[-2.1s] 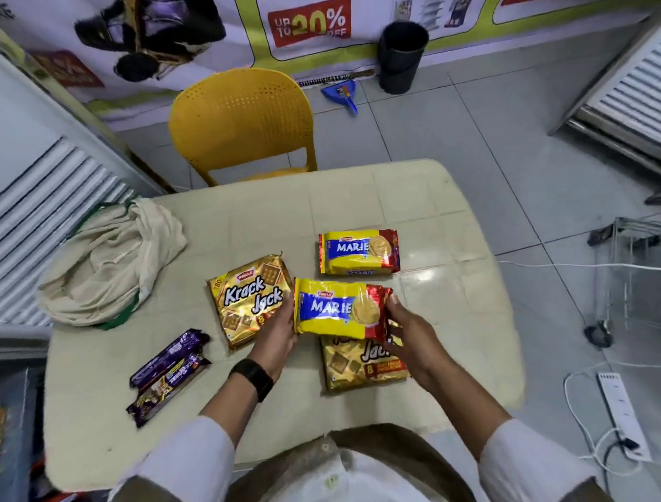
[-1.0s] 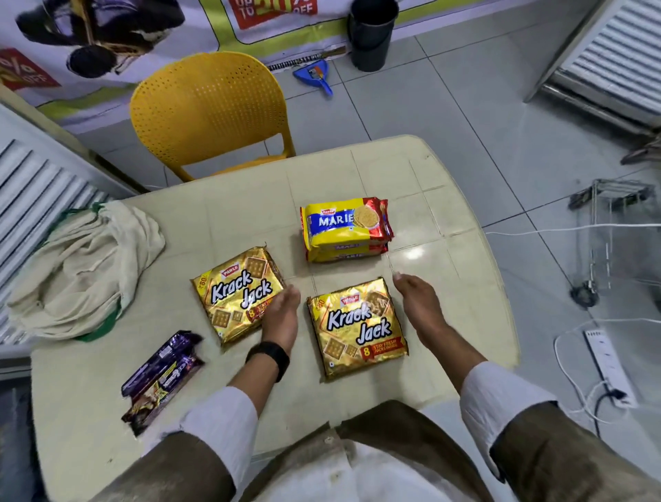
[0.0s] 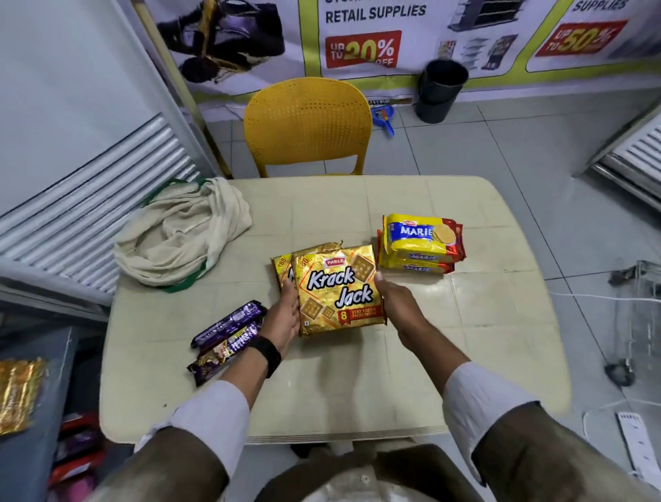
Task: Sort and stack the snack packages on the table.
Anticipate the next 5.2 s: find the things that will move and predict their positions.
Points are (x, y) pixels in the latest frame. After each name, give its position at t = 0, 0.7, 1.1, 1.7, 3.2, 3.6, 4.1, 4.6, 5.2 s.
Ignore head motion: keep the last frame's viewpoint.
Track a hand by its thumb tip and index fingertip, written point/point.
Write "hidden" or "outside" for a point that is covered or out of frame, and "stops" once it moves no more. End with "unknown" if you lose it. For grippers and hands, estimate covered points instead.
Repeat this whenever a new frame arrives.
gold Krack Jack biscuit pack: (339, 289) (317, 267) (319, 257) (314, 255) stops
purple and orange cookie pack: (223, 352) (223, 352) (223, 352) (229, 349) (222, 322) (205, 303) (206, 308) (216, 307) (216, 307)
purple cookie pack: (228, 324) (228, 324) (228, 324) (228, 324) (229, 335) (211, 317) (211, 321) (223, 320) (223, 320)
left hand: (286, 278)/(293, 286) (279, 253)/(296, 272) (277, 262)/(287, 280) (192, 368)/(199, 370) (179, 336)/(198, 340) (164, 310)/(186, 316) (159, 314)/(182, 329) (247, 348)/(251, 344) (399, 252)/(383, 256)
right hand: (373, 269)/(360, 282) (349, 251)/(338, 267) (349, 253)/(353, 258) (253, 335)/(259, 337) (243, 299)/(256, 292) (229, 284)/(226, 286) (236, 295)/(251, 284) (303, 325)/(303, 315) (469, 264)/(457, 270)

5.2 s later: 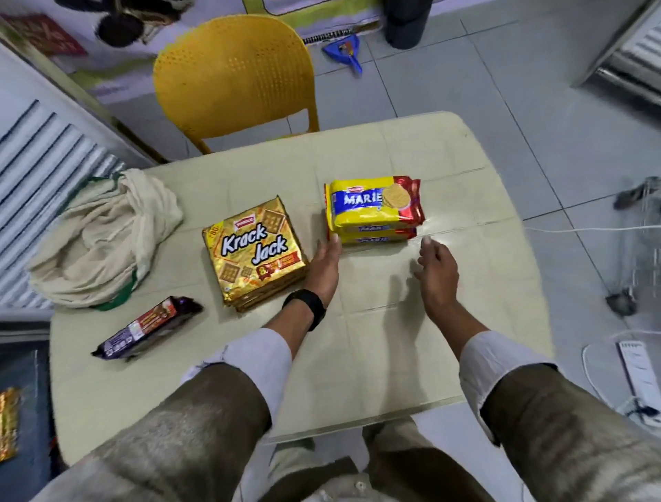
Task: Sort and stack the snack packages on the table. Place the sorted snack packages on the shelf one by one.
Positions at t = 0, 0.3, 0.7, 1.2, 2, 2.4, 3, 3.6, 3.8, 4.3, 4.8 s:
yellow Marie biscuit pack: (373, 203) (373, 202) (378, 204) (288, 240) hidden hidden hidden hidden hidden hidden hidden
yellow Marie biscuit pack: (371, 236) (374, 236) (378, 242) (315, 291) outside hidden hidden hidden hidden hidden hidden
left hand: (337, 235)/(326, 237) (334, 205)/(321, 205) (346, 203)/(347, 207) (198, 277)/(234, 258) unknown
right hand: (424, 235)/(414, 242) (426, 202)/(420, 203) (422, 198)/(405, 203) (363, 215)/(329, 223) unknown

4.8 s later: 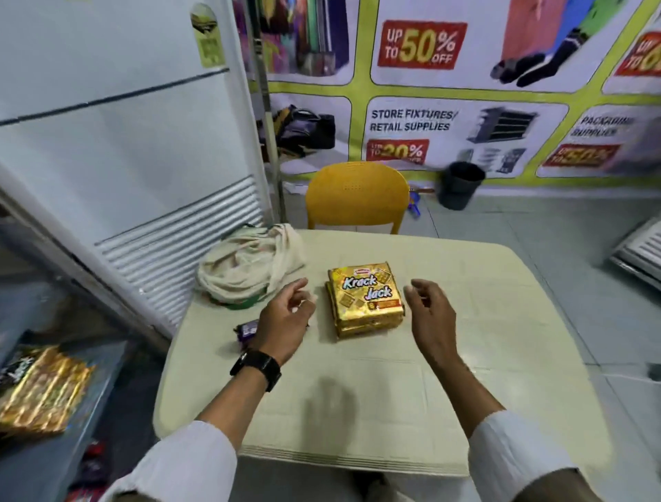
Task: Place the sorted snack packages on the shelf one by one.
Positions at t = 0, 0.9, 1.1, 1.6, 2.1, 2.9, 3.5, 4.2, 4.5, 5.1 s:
gold Krack Jack biscuit pack: (366, 292) (364, 295) (364, 300) (306, 287) outside outside outside outside outside outside
gold Krack Jack biscuit pack: (369, 325) (372, 328) (374, 335) (327, 341) outside outside outside outside outside outside
left hand: (322, 298)/(313, 281) (340, 297)/(333, 302) (344, 303)/(342, 303) (264, 306)/(265, 294) outside outside outside outside outside (200, 366)/(204, 354)
right hand: (409, 289)/(408, 287) (396, 296)/(390, 288) (394, 289)/(386, 286) (352, 262)/(332, 254) outside outside outside outside outside (319, 313)/(309, 314)

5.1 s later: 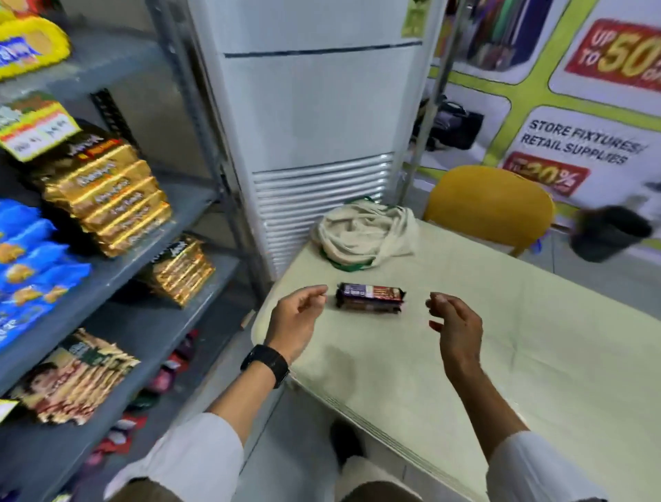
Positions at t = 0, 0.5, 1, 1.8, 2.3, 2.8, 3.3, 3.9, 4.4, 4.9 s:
purple and orange cookie pack: (370, 293) (370, 293) (370, 296) (57, 362) hidden hidden hidden hidden hidden hidden
purple cookie pack: (370, 306) (370, 306) (372, 309) (83, 391) hidden hidden hidden hidden hidden hidden
left hand: (324, 300)/(330, 291) (342, 289)/(339, 286) (346, 290)/(345, 285) outside unknown
right hand: (438, 300)/(428, 297) (427, 299)/(420, 297) (401, 293)/(391, 289) (131, 300)/(96, 314) unknown

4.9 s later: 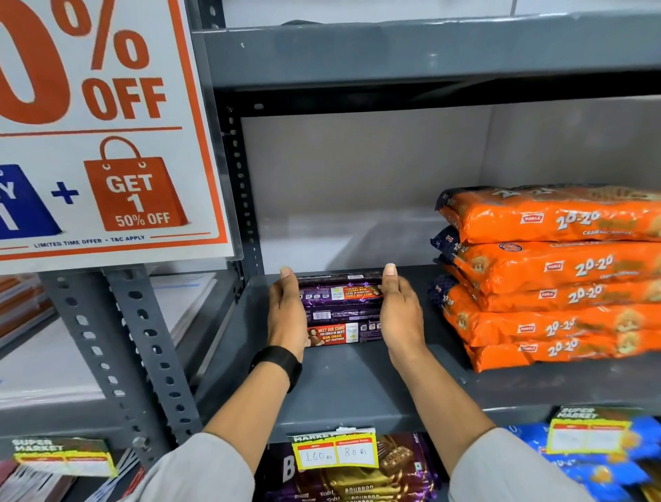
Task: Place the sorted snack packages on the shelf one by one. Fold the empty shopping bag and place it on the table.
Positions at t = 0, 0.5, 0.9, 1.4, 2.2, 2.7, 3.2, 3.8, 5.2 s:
purple and orange cookie pack: (341, 294) (340, 293) (340, 293) (379, 335) (354, 326) (342, 313) (339, 313) hidden hidden
left hand: (284, 267)/(297, 278) (274, 271)/(288, 275) (348, 331)/(332, 295) (384, 350)/(355, 313) (302, 307)/(305, 297) (282, 281)/(304, 291) (448, 347)/(426, 296) unknown
right hand: (393, 264)/(377, 278) (399, 266)/(386, 270) (438, 371)/(450, 329) outside/(606, 452) (415, 330)/(419, 298) (397, 318)/(393, 282) (521, 387)/(528, 332) unknown

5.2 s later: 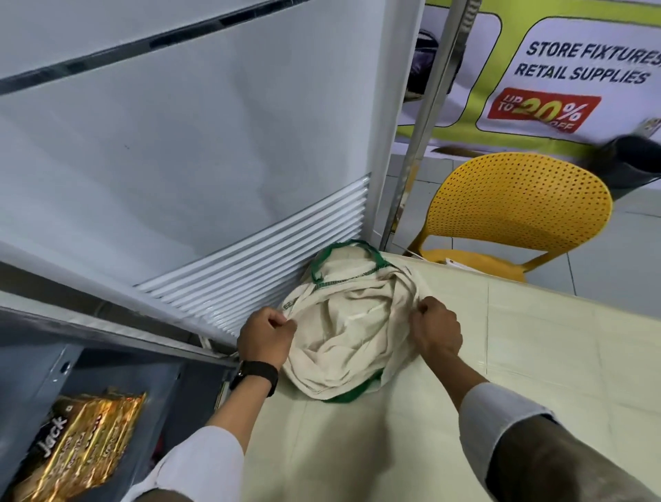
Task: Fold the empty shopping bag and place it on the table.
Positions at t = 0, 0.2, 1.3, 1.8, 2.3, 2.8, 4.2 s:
cream cloth bag with green handles: (349, 323) (369, 330) outside outside outside outside outside
left hand: (291, 322)/(286, 327) (272, 332)/(271, 334) (495, 425)/(479, 394) outside outside (388, 460)/(352, 454) outside/(539, 497)
right hand: (421, 309)/(419, 311) (472, 313)/(469, 317) outside outside outside (636, 501)/(648, 475) outside

